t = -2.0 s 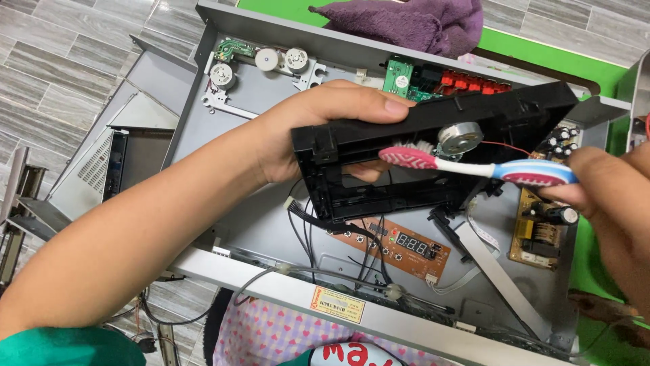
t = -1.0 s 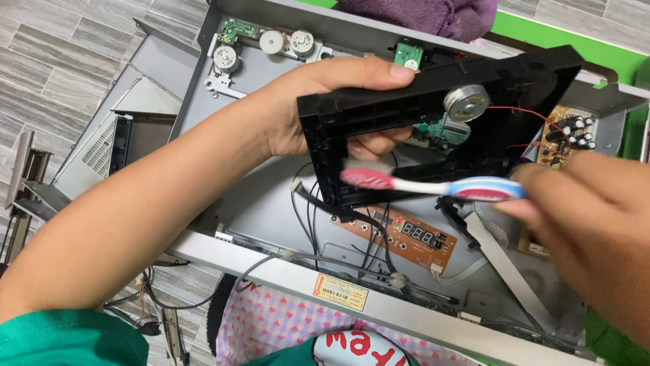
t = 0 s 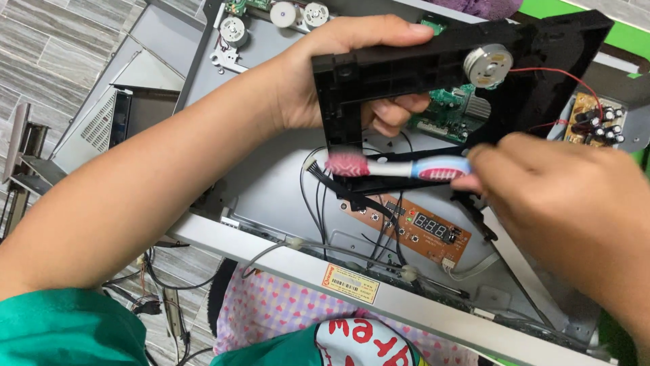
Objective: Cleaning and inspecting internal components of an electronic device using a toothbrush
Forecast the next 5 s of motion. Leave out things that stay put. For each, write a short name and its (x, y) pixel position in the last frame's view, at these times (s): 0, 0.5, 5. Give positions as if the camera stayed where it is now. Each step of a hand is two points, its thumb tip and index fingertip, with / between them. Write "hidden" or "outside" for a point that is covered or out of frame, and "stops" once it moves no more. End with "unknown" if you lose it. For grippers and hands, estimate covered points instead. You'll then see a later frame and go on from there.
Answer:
pink, white and blue toothbrush: (404, 169) (410, 152) outside
left hand: (418, 33)/(420, 80) (408, 29)/(404, 68) (387, 238)/(424, 208)
right hand: (468, 169)/(494, 170) (469, 165)/(489, 158) outside

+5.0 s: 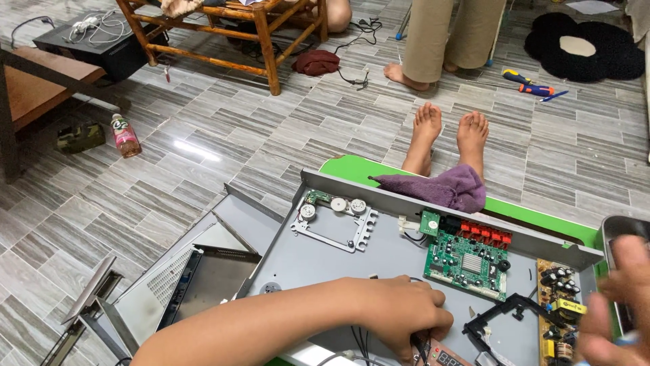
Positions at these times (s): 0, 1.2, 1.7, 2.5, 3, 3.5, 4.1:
pink, white and blue toothbrush: (626, 330) hidden hidden (617, 308) (570, 270) (538, 275) (498, 294)
left hand: (403, 365)/(429, 338) outside/(428, 341) outside/(425, 340) outside/(420, 339) (416, 336)/(384, 308) (415, 276)/(403, 254) (402, 273)/(402, 268)

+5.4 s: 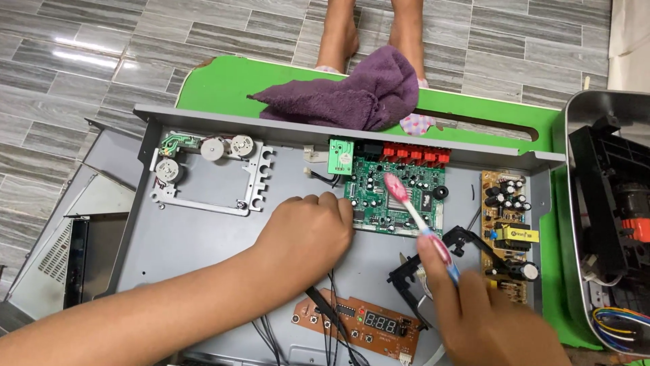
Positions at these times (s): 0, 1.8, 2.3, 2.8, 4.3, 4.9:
pink, white and blue toothbrush: (428, 233) hidden (457, 230) (462, 245) (427, 235) (419, 236)
left hand: (330, 221)/(327, 218) (377, 293)/(413, 279) unknown

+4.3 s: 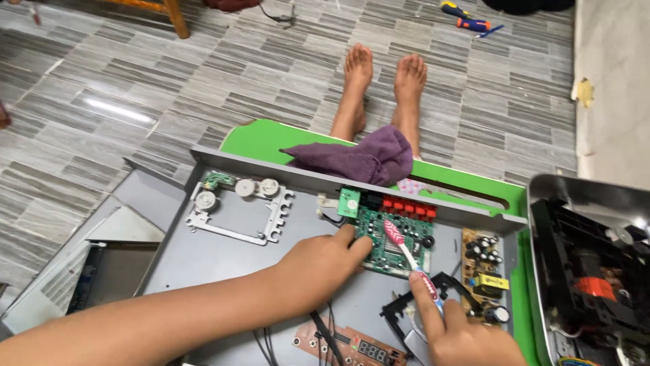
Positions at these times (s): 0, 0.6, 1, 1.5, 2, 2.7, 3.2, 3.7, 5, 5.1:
pink, white and blue toothbrush: (418, 270) (412, 272) (418, 271) (430, 277) (423, 270) (416, 270) (424, 289) (415, 261) (424, 279) (427, 261)
right hand: (448, 311)/(419, 271) (446, 321)/(417, 278) (450, 316)/(420, 272) (468, 331)/(432, 286) (461, 327)/(427, 272) (456, 332)/(421, 272) (459, 345)/(428, 295) (450, 318)/(421, 261) (448, 347)/(432, 284) (460, 314)/(433, 259)

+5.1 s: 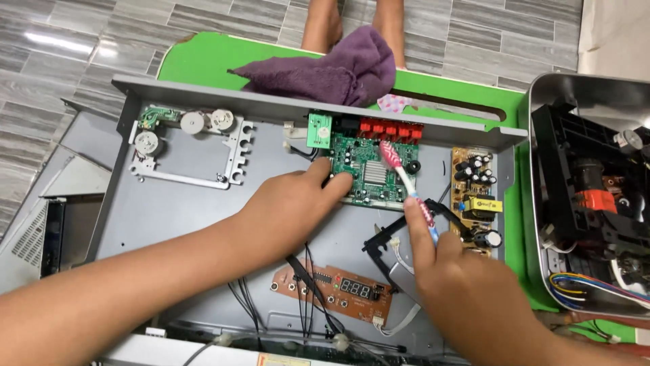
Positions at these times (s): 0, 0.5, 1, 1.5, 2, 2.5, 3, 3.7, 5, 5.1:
pink, white and blue toothbrush: (413, 194) (414, 214) (416, 168) (409, 175) (414, 168) (417, 167) (434, 173) (429, 174) (423, 189) (411, 183)
right hand: (449, 248)/(420, 192) (437, 284)/(419, 223) (462, 224)/(425, 164) (457, 235)/(420, 173) (458, 223)/(426, 164) (461, 222)/(429, 162) (473, 232)/(447, 172) (474, 230)/(439, 174) (480, 237)/(437, 187) (454, 232)/(420, 181)

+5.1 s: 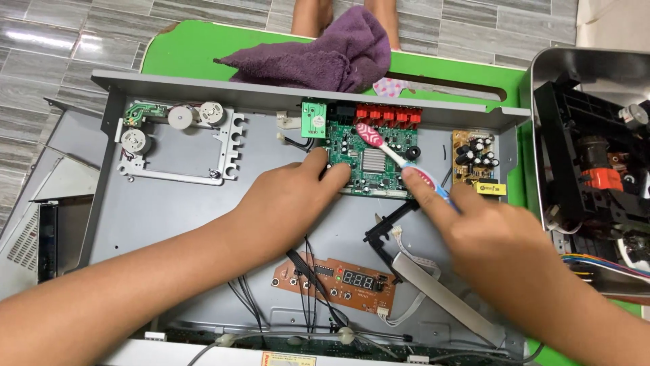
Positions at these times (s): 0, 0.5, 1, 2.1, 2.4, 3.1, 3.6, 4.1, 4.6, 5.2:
pink, white and blue toothbrush: (408, 168) (421, 175) (429, 218) (430, 206) (437, 202) (445, 189) (455, 194) (441, 197) (422, 201) (422, 183)
left hand: (327, 193)/(331, 174) (332, 194)/(332, 174) (326, 188)/(332, 172) (326, 187)/(331, 170) (327, 185)/(331, 167) (321, 187)/(330, 174) (320, 188)/(329, 176) (316, 184)/(327, 178) (322, 186)/(331, 176) (322, 184)/(331, 175)
right hand: (455, 217)/(417, 165) (483, 238)/(431, 173) (468, 291)/(438, 223) (462, 276)/(438, 208) (472, 278)/(449, 207) (498, 248)/(456, 193) (522, 251)/(466, 197) (485, 266)/(450, 209) (449, 250)/(435, 200) (436, 238)/(424, 184)

